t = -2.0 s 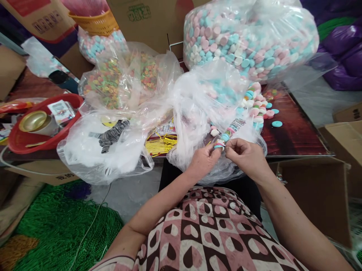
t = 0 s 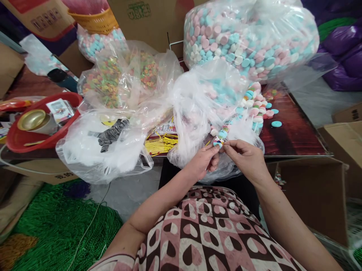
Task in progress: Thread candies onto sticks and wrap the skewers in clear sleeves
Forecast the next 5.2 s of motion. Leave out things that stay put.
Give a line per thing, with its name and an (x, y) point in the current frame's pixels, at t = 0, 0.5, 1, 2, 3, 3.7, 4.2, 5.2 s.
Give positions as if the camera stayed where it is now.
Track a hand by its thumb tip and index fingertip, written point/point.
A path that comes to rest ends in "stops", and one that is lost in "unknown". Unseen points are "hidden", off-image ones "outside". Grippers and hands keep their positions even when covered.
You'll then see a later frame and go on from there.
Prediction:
pastel candy skewer: (221, 138) (224, 139) (221, 131) (227, 134) (224, 142) (224, 143) (220, 140) (214, 143)
clear printed sleeve: (224, 132) (229, 134) (222, 124) (227, 122) (219, 128) (219, 129) (219, 129) (218, 136)
left hand: (223, 144)/(221, 151) (223, 142)/(221, 152) (219, 139)/(217, 139) (223, 143)/(224, 141) (227, 154)/(226, 158) (229, 138)/(230, 135) (230, 143)/(233, 148) (213, 151)/(214, 163)
right hand: (225, 145)/(221, 145) (226, 150)/(223, 153) (224, 153)/(223, 154) (222, 159)/(217, 157) (228, 153)/(225, 148) (226, 154)/(224, 161) (221, 156)/(217, 166) (208, 141)/(209, 131)

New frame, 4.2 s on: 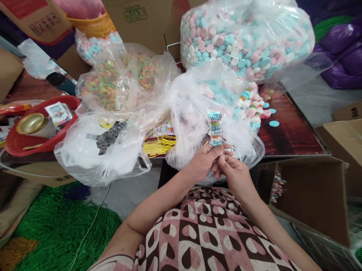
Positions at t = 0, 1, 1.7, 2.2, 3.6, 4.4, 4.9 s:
pastel candy skewer: (217, 141) (210, 144) (146, 128) (149, 129) (161, 126) (166, 127) (173, 127)
clear printed sleeve: (216, 130) (214, 138) (145, 123) (147, 125) (160, 123) (165, 122) (173, 123)
gold twist tie: hidden hidden hidden (172, 134) (171, 140) (174, 140) (181, 139)
left hand: (227, 144)/(231, 149) (209, 152)/(210, 164) (150, 133)/(155, 140) (152, 133)/(157, 141) (167, 133)/(168, 138) (171, 134)/(173, 140) unknown
right hand: (218, 157)/(215, 167) (204, 142)/(205, 132) (174, 142)/(178, 143) (176, 138)/(177, 140) (173, 142)/(173, 142) (172, 141)/(176, 142) (185, 140)/(183, 143)

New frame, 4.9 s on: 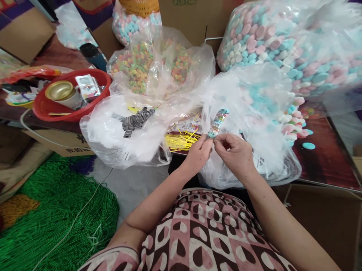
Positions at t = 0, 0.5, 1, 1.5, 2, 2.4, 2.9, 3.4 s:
pastel candy skewer: (207, 125) (215, 127) (229, 135) (225, 126) (224, 123) (225, 121) (228, 148) (251, 149)
clear printed sleeve: (209, 120) (217, 122) (232, 131) (227, 123) (225, 121) (227, 118) (228, 148) (251, 149)
gold twist tie: (212, 139) (214, 139) (220, 147) (221, 139) (218, 137) (220, 137) hidden hidden
right hand: (217, 141)/(214, 144) (218, 141)/(214, 141) (222, 144)/(217, 138) (223, 137)/(221, 143) (220, 137)/(217, 139) (221, 135)/(220, 142) (232, 132)/(231, 135) (244, 133)/(239, 137)

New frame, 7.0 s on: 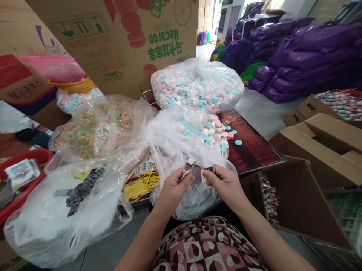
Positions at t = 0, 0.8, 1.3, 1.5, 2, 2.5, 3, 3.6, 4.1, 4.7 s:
clear printed sleeve: (199, 173) (193, 171) (185, 169) (182, 167) (175, 166) (185, 173) (194, 180) (181, 170) (181, 170) (180, 167)
pastel candy skewer: hidden hidden hidden hidden (218, 139) (210, 167) (209, 180) (206, 171) (197, 175) (195, 175)
left hand: (193, 174)/(189, 183) (181, 166)/(181, 181) (173, 168)/(175, 182) (168, 166)/(171, 179) (161, 164)/(168, 180) (167, 167)/(175, 180) (183, 173)/(182, 186) (151, 175)/(178, 156) (187, 164)/(192, 159) (185, 168)/(185, 151)
right hand: (202, 170)/(205, 178) (212, 142)/(209, 153) (200, 138)/(201, 144) (204, 136)/(203, 142) (229, 160)/(226, 156) (235, 179)/(230, 176) (231, 185)/(228, 183) (226, 184)/(223, 183) (219, 191)/(214, 190) (211, 193)/(207, 189)

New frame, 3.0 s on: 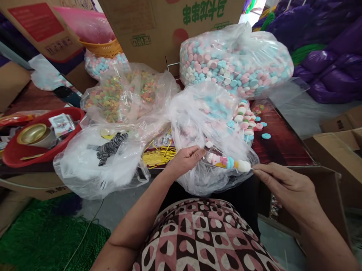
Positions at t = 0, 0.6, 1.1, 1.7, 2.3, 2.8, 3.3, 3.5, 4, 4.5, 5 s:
clear printed sleeve: (215, 158) (210, 143) (208, 144) (208, 141) (208, 144) (201, 137) (197, 145) (198, 147) (200, 149) (203, 142) (207, 144)
pastel candy skewer: (229, 163) (225, 154) (219, 154) (217, 154) (214, 153) (211, 156) (209, 156) (209, 158) (207, 157) (209, 157) (212, 156)
left hand: (206, 150)/(200, 161) (183, 140)/(207, 130) (216, 139)/(219, 136) (217, 141)/(214, 127) (224, 149)/(222, 138) (224, 145)/(221, 154) (199, 134)/(203, 131) (199, 135)/(205, 136) (201, 137)/(205, 140) (219, 147)/(220, 150) (226, 153)/(224, 156)
right hand: (255, 171)/(249, 169) (247, 170)/(242, 169) (236, 175)/(231, 173) (228, 174)/(223, 171) (228, 171)/(220, 173) (221, 174)/(215, 172) (221, 173)/(217, 169) (224, 172)/(220, 173) (218, 174)/(216, 172) (219, 172)/(215, 180) (221, 171)/(218, 180)

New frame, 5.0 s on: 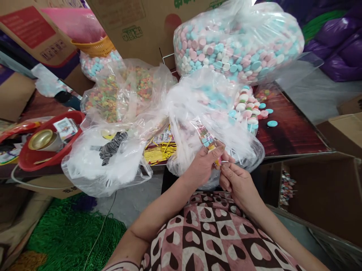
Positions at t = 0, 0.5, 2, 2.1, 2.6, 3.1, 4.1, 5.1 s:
clear printed sleeve: (205, 137) (209, 132) (208, 134) (210, 134) (200, 135) (218, 141) (128, 132) (171, 131)
pastel candy skewer: (212, 149) (212, 141) (211, 141) (213, 140) (201, 140) (214, 145) (129, 135) (171, 135)
left hand: (225, 146)/(224, 148) (229, 151)/(225, 153) (229, 150)/(228, 146) (228, 151)/(225, 157) (215, 152)/(217, 160) (210, 160)/(209, 161) (135, 143)/(141, 151) (172, 148)/(173, 155)
right hand: (222, 164)/(220, 173) (219, 164)/(218, 181) (220, 166)/(217, 173) (219, 166)/(220, 176) (227, 161)/(227, 172) (203, 143)/(210, 138) (168, 143)/(164, 144) (175, 148)/(176, 150)

